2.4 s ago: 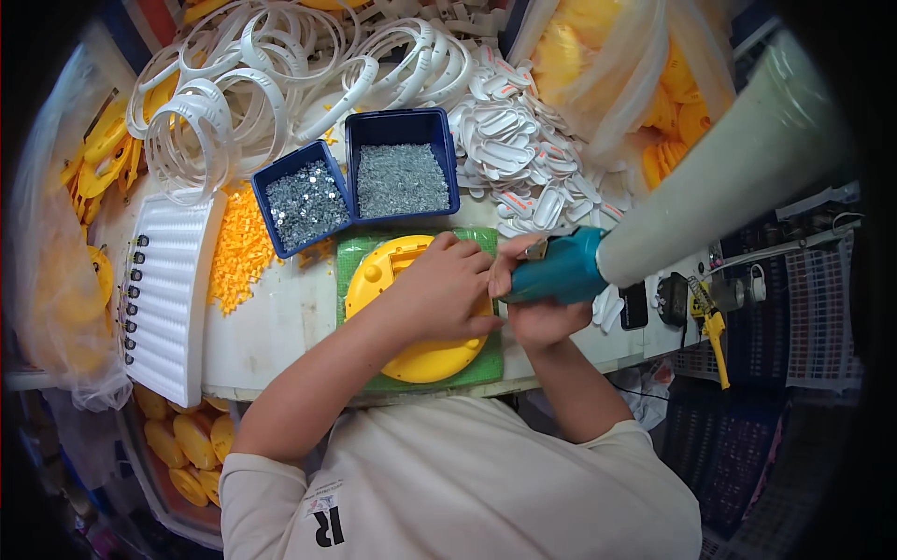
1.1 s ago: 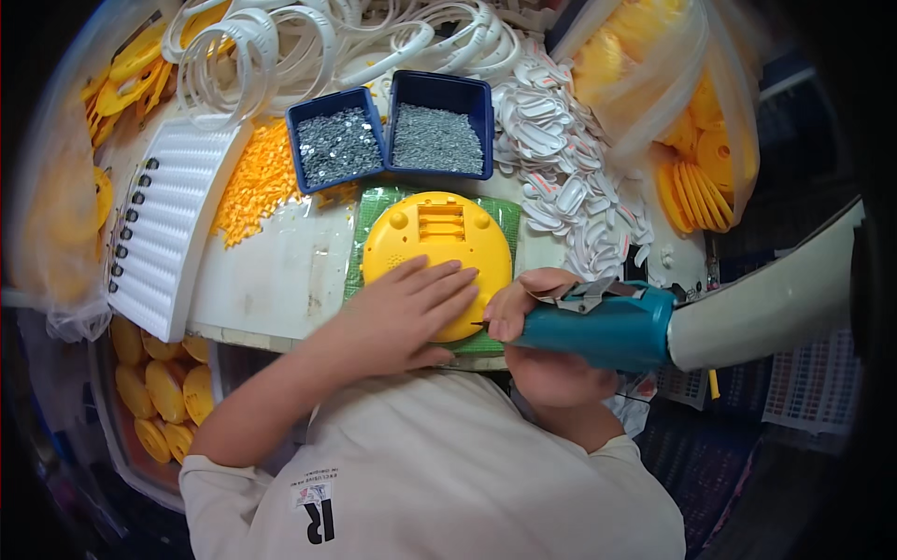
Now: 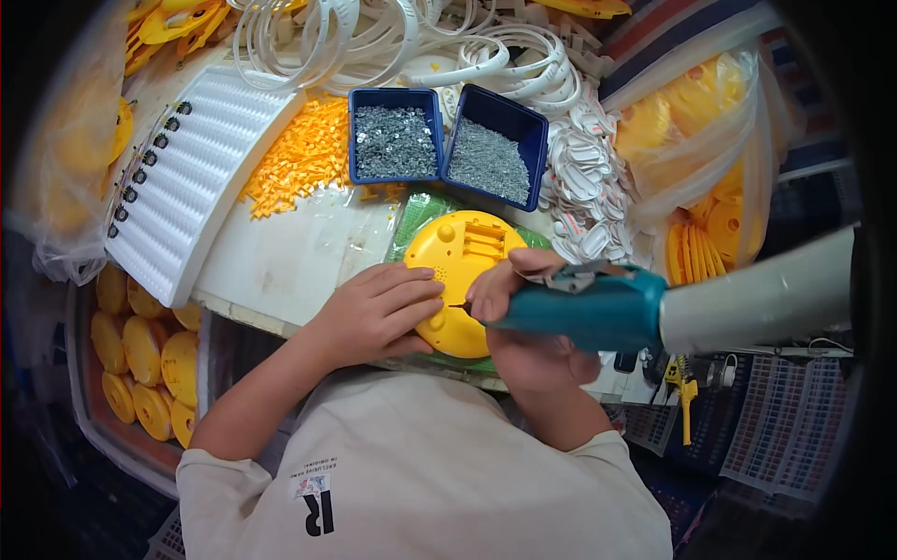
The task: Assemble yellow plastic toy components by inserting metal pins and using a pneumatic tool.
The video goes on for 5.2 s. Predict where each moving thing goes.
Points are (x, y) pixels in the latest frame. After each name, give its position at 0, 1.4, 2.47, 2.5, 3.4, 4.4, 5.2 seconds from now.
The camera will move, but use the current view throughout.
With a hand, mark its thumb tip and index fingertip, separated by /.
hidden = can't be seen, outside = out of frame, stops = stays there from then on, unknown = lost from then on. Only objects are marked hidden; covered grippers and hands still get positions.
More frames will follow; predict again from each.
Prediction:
teal electric screwdriver: (582, 309) (638, 269) (683, 200) (685, 194) (651, 148) stops
assembled round yellow toy: (465, 283) (469, 281) (472, 282) (472, 281) (505, 250) (481, 300) (169, 426)
left hand: (428, 348)/(442, 305) (479, 357)/(493, 292) (432, 351)/(480, 291) (434, 347)/(482, 289) (479, 288)/(492, 219) (405, 356)/(382, 273) (183, 432)/(170, 440)
right hand: (605, 347)/(513, 258) (644, 307)/(587, 219) (679, 254)/(625, 173) (675, 248)/(624, 171) (525, 292)/(540, 234) (583, 264)/(561, 248) (455, 271)/(436, 273)

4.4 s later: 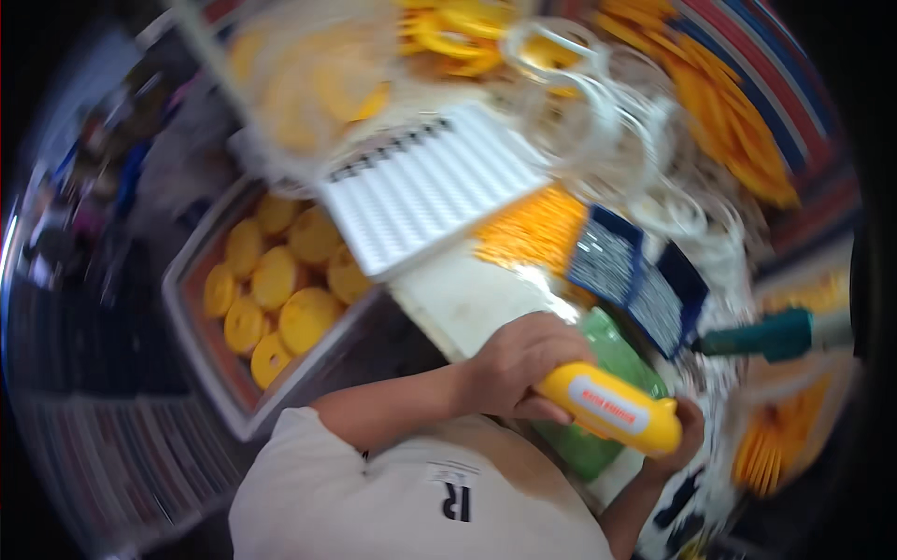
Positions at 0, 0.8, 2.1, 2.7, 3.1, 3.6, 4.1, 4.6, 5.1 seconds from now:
assembled round yellow toy: (608, 407) (251, 355) hidden hidden hidden hidden hidden hidden hidden
yellow base shell with battery compartment: hidden hidden (339, 98) (340, 96) (372, 69) (563, 338) (591, 397) stops
left hand: (560, 420)/(576, 358) (261, 367)/(242, 365) (315, 104)/(304, 88) (335, 128)/(336, 128) (354, 96)/(357, 93) (511, 285)/(529, 292) (530, 368)/(553, 331) (509, 400)/(537, 377) (547, 381)/(535, 388)
right hand: (682, 412)/(671, 394) (597, 378)/(580, 373) (563, 377)/(560, 374) (563, 376)/(559, 372) (557, 379)/(554, 374) (604, 362)/(574, 357) (620, 431)/(608, 421) (618, 425)/(624, 421) (547, 406)/(562, 383)

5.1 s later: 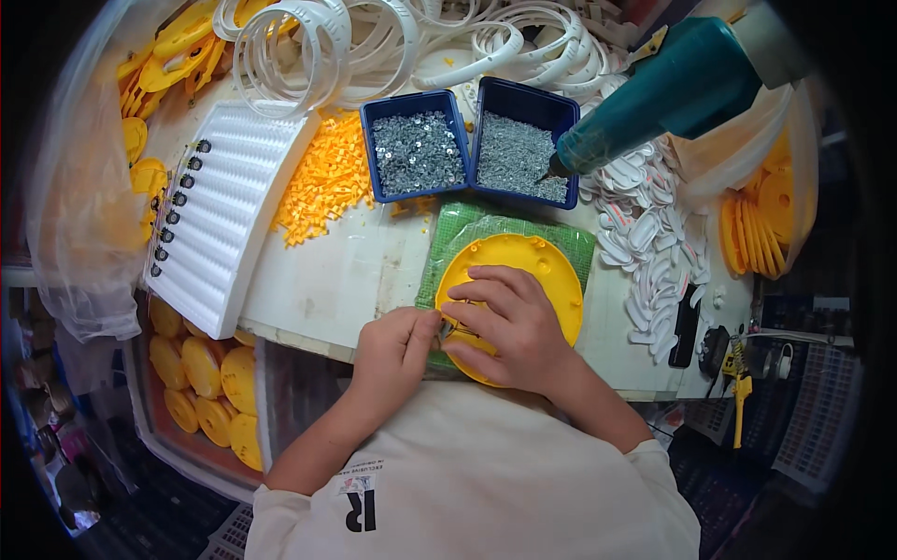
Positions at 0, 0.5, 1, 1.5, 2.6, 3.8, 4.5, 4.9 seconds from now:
small curved white label piece: hidden hidden hidden hidden hidden (553, 232) (508, 229) (520, 218)
left hand: (437, 318)/(435, 328) (426, 314)/(429, 309) (439, 318)/(435, 306) (427, 312)/(429, 293) (432, 313)/(470, 299) (458, 319)/(467, 266) stops
right hand: (455, 342)/(450, 314) (456, 331)/(457, 307) (470, 327)/(468, 309) (459, 331)/(457, 306) (509, 326)/(514, 287) (552, 239)/(547, 228) (526, 241)/(518, 227) (540, 239)/(545, 219)

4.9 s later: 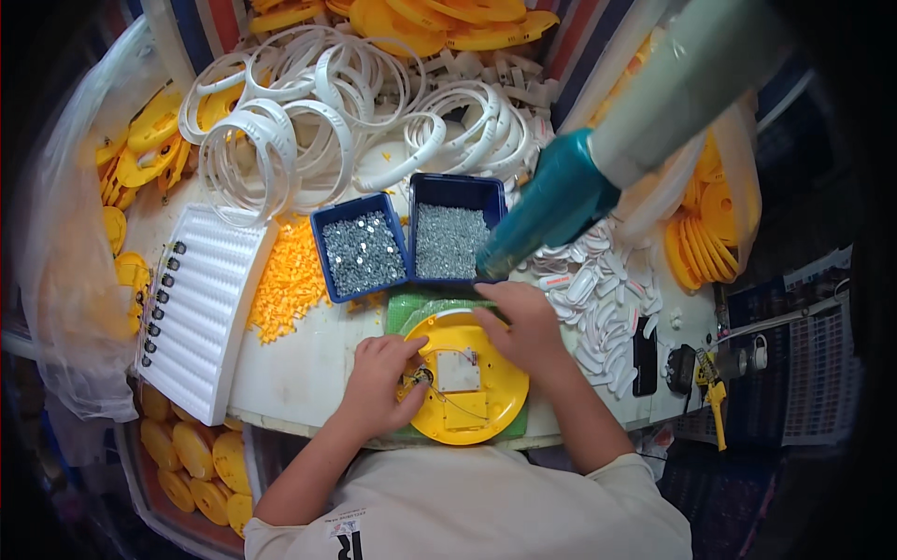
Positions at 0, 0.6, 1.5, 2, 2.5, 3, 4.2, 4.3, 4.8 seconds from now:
yellow base shell with battery compartment: (462, 377) (461, 369) (456, 361) (469, 313) stops
white plastic ring: hidden hidden outside (759, 302) (717, 379) (685, 372) (437, 412) stops
yellow cover disc with center hole: hidden hidden outside (659, 232) (594, 372) (482, 364) (415, 399) (420, 406) (429, 411)
left hand: (418, 387)/(424, 341) (421, 385)/(420, 342) (417, 376)/(411, 333) (413, 366)/(421, 347) (520, 397)/(577, 393) (416, 386)/(440, 334) (289, 358)/(356, 337) (299, 361)/(372, 343) (344, 395)/(389, 344)
right hand: (483, 310)/(485, 291) (441, 76)/(440, 62) outside (736, 233)/(723, 213) (667, 322)/(647, 316) (737, 363)/(738, 337) (500, 349)/(492, 318) (479, 354)/(468, 325) (471, 350)/(465, 327)

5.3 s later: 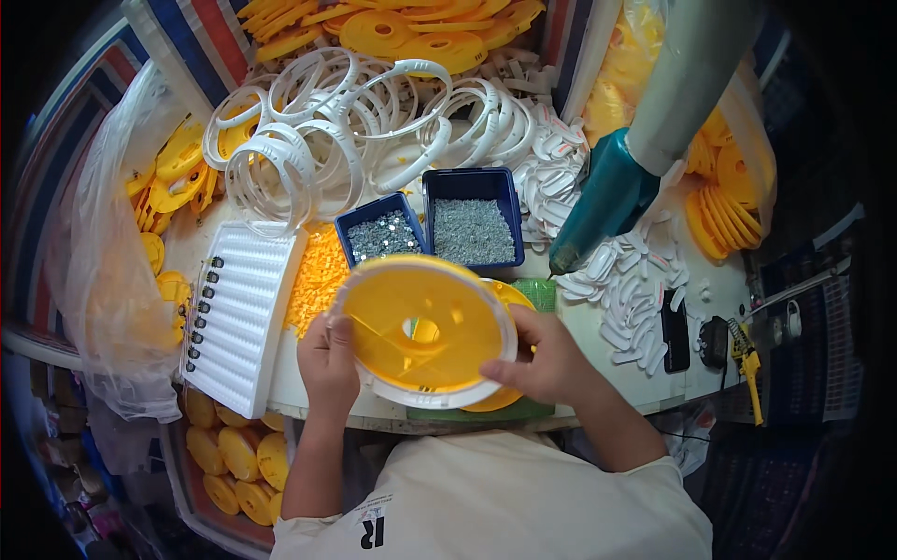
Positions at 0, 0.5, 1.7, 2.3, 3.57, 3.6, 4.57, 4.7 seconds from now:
yellow base shell with battery compartment: (510, 329) (510, 329) (444, 375) hidden (481, 345) stops
white plastic ring: (423, 332) (414, 314) hidden hidden hidden hidden hidden hidden
yellow cover disc with center hole: (422, 330) (413, 314) (488, 344) (482, 343) (487, 391) (487, 391) hidden hidden
left hand: (350, 317)/(362, 321) (320, 316)/(344, 304) (425, 353)/(420, 330) (422, 358)/(426, 330) (455, 399)/(435, 349) (454, 398)/(435, 350) (443, 403)/(459, 391) (443, 407)/(459, 391)
right hand: (477, 372)/(477, 340) (469, 366)/(464, 330) (506, 358)/(509, 337) (498, 361)/(489, 336) (528, 362)/(521, 329) (527, 364)/(520, 329) (527, 259)/(525, 251) (507, 243)/(505, 235)

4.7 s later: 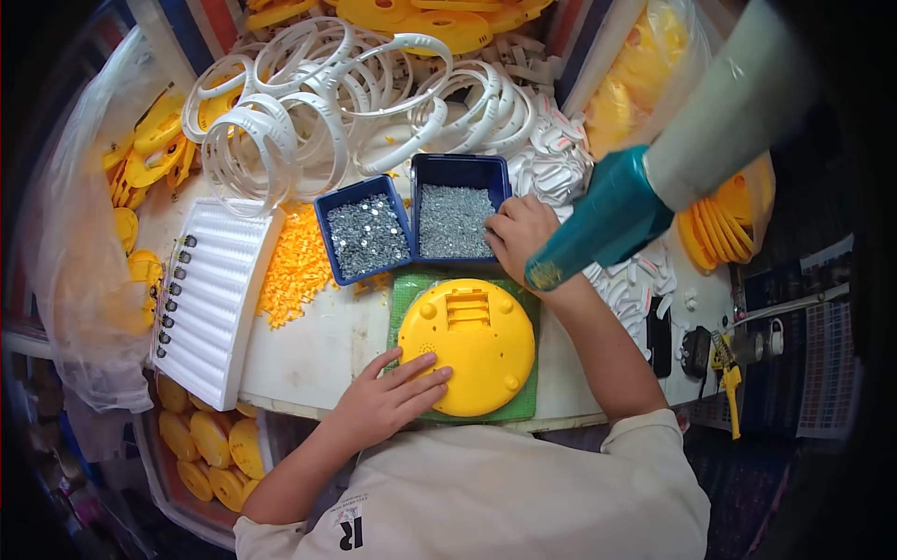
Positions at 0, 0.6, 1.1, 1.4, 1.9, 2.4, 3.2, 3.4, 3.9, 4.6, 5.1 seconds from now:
left hand: (420, 404)/(437, 389) (435, 215)/(442, 197) (440, 236)/(446, 225) (444, 235)/(443, 228) (447, 233)/(446, 228) (410, 292)/(412, 284) (417, 348)/(420, 335) (437, 256)/(438, 245) (440, 240)/(436, 233) (432, 268)/(425, 262) (424, 287)/(420, 284)
right hand: (493, 236)/(492, 226) (448, 204)/(454, 191) (466, 229)/(471, 225) (504, 248)/(512, 242) (501, 333)/(506, 326) (500, 314)/(507, 304) (482, 240)/(487, 236) (479, 236)/(486, 232) (498, 251)/(499, 244) (498, 284)/(497, 281) (500, 289)/(498, 284)

